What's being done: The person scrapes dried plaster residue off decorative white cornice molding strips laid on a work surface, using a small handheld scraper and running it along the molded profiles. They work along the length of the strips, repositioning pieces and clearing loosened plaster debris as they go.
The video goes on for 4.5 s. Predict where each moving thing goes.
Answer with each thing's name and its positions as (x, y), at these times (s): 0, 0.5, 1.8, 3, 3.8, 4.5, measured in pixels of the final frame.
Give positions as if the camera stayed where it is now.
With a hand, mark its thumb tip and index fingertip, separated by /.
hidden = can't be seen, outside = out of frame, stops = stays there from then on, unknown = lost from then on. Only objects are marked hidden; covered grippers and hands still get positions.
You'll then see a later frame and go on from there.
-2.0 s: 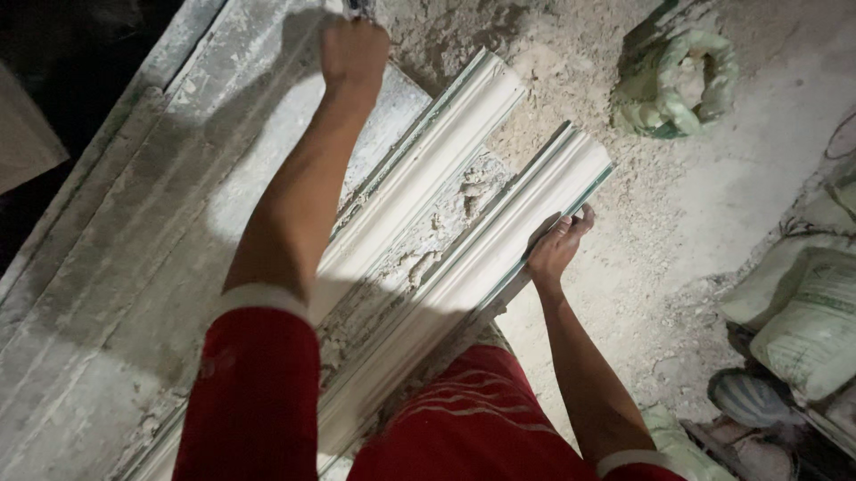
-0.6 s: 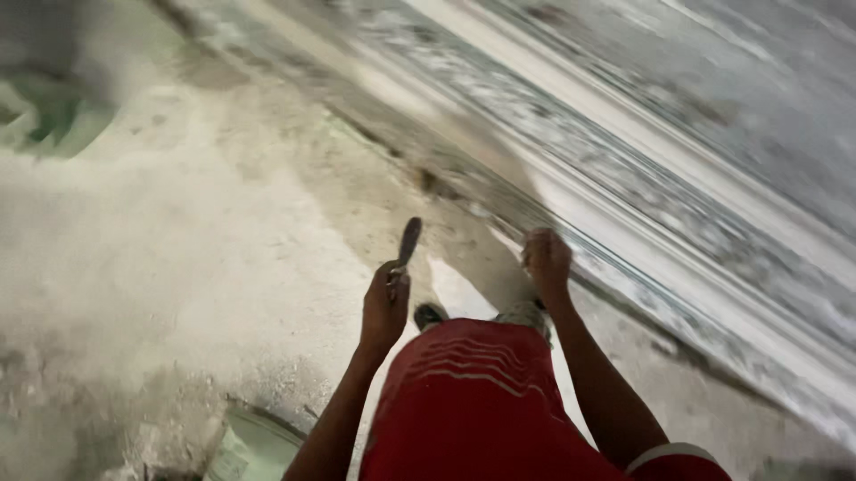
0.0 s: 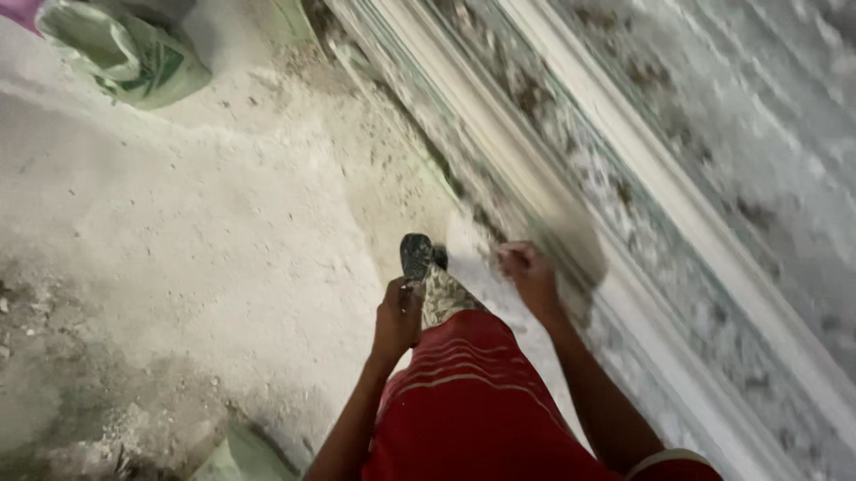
small metal scraper with purple handle: (413, 271) (388, 109) (463, 67) (456, 71) (474, 82) (526, 139)
left hand: (417, 293)/(410, 283) (400, 121)/(403, 127) (446, 53)/(467, 66) (437, 46)/(460, 65) (460, 69)/(472, 73) (511, 131)/(522, 133)
right hand: (508, 254)/(505, 249) (436, 143)/(438, 140) (506, 272)/(531, 293) (525, 269)/(573, 298) (532, 257)/(573, 283) (574, 299)/(626, 348)

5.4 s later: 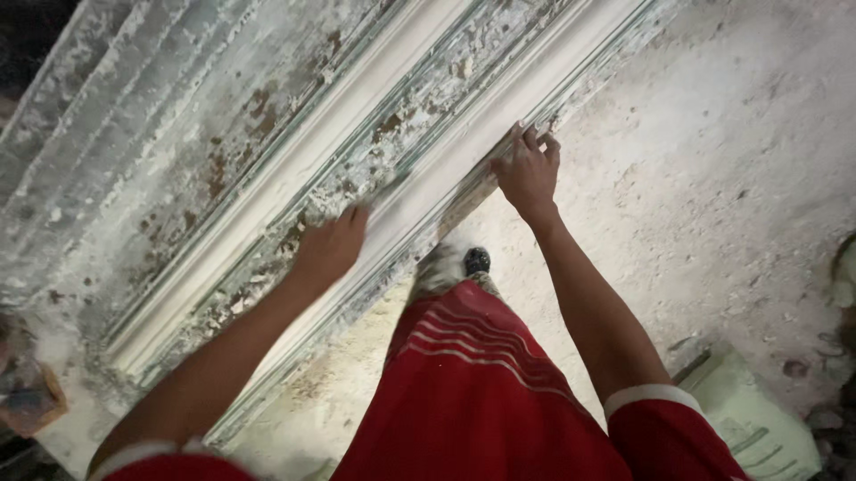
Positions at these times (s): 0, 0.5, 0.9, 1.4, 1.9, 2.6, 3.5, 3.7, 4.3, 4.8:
small metal scraper with purple handle: (379, 195) outside (402, 160) outside (536, 12) (525, 54) (555, 31) outside outside outside
left hand: (359, 223)/(363, 200) outside (396, 177)/(386, 157) outside (542, 23)/outside (513, 75)/(520, 48) (530, 67)/(538, 40) outside outside outside
right hand: (482, 154)/(516, 109) (502, 169)/(520, 126) (578, 74)/(636, 16) (616, 31)/outside outside outside outside outside outside outside

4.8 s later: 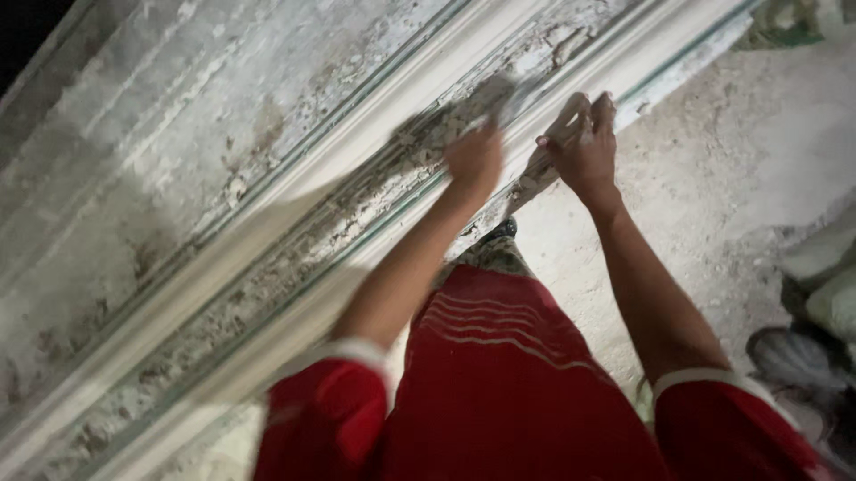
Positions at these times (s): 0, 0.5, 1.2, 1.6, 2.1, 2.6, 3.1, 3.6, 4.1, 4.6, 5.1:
small metal scraper with purple handle: (503, 112) (415, 191) (537, 75) (530, 112) (542, 90) outside (624, 28) outside outside (592, 38) outside
left hand: (498, 121)/(495, 91) (403, 218)/(414, 181) (509, 108)/(530, 73) (513, 158)/(515, 126) (504, 128)/(527, 92) outside (602, 49)/(617, 24) outside (640, 23)/outside (581, 60)/(577, 37) outside
right hand: (526, 134)/(584, 73) (529, 139)/(594, 80) (627, 83)/(637, 69) (662, 40)/outside outside outside outside outside outside outside outside/(732, 6)

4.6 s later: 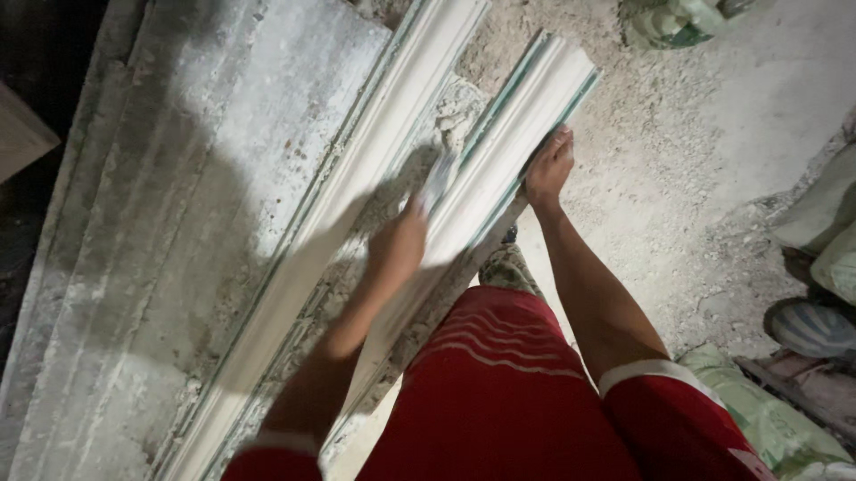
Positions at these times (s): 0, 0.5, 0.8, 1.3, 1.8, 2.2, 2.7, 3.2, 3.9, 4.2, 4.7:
small metal scraper with purple handle: (431, 187) (514, 68) (523, 77) (557, 43) (449, 178) (413, 298) outside outside outside outside outside
left hand: (425, 212)/(419, 186) (514, 78)/(498, 71) (524, 103)/(535, 44) (542, 70)/(555, 29) (435, 206)/(439, 168) (429, 333)/(421, 322) outside outside outside outside outside
right hand: (569, 105)/(554, 102) (567, 110)/(553, 113) (566, 127)/(544, 133) (572, 125)/(552, 134) (574, 108)/(549, 120) (567, 144)/(580, 123) (345, 396)/(348, 389) outside outside outside outside

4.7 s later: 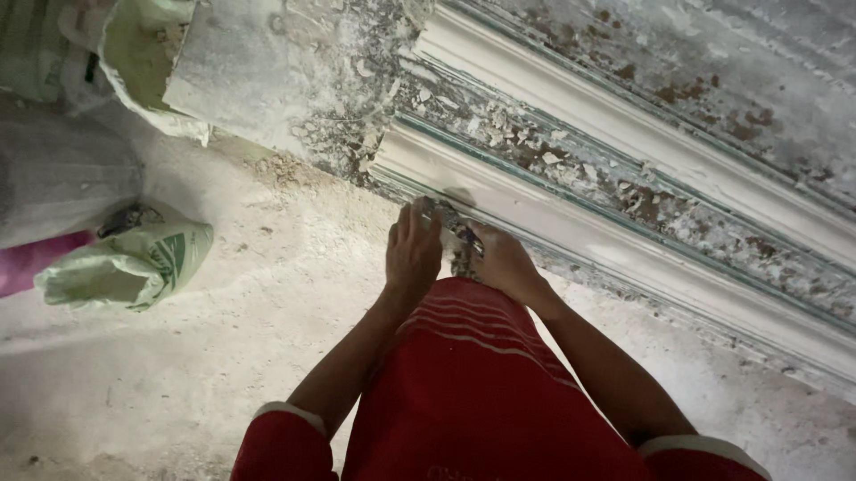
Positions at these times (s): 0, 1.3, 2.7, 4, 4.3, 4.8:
small metal scraper with purple handle: (451, 223) (385, 192) (308, 232) (412, 184) (496, 224) (551, 250)
left hand: (431, 233)/(435, 206) (366, 202)/(375, 186) (314, 254)/(301, 235) (378, 180)/(402, 177) (466, 215)/(478, 215) (531, 247)/(548, 241)
right hand: (462, 247)/(466, 214) (409, 220)/(405, 207) (475, 276)/(474, 257) (508, 242)/(561, 254) (510, 244)/(562, 259) (521, 257)/(562, 255)

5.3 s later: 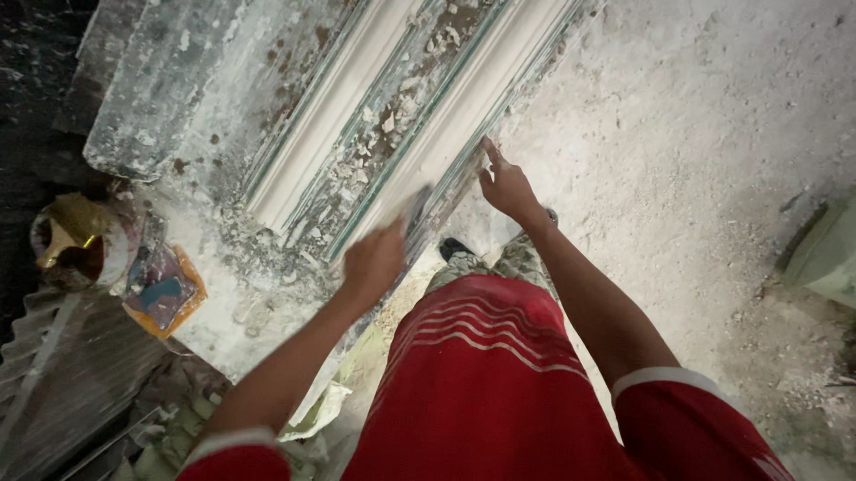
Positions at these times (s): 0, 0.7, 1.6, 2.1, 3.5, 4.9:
small metal scraper with purple handle: (411, 214) (395, 265) (480, 146) (455, 173) (468, 134) (515, 61)
left hand: (400, 237)/(405, 209) (370, 295)/(375, 270) (467, 176)/(464, 166) (439, 202)/(441, 180) (456, 169)/(448, 149) (494, 93)/(492, 77)
right hand: (474, 165)/(481, 117) (477, 164)/(485, 116) (481, 157)/(488, 118) (523, 135)/(522, 123) (550, 16)/outside (558, 16)/outside

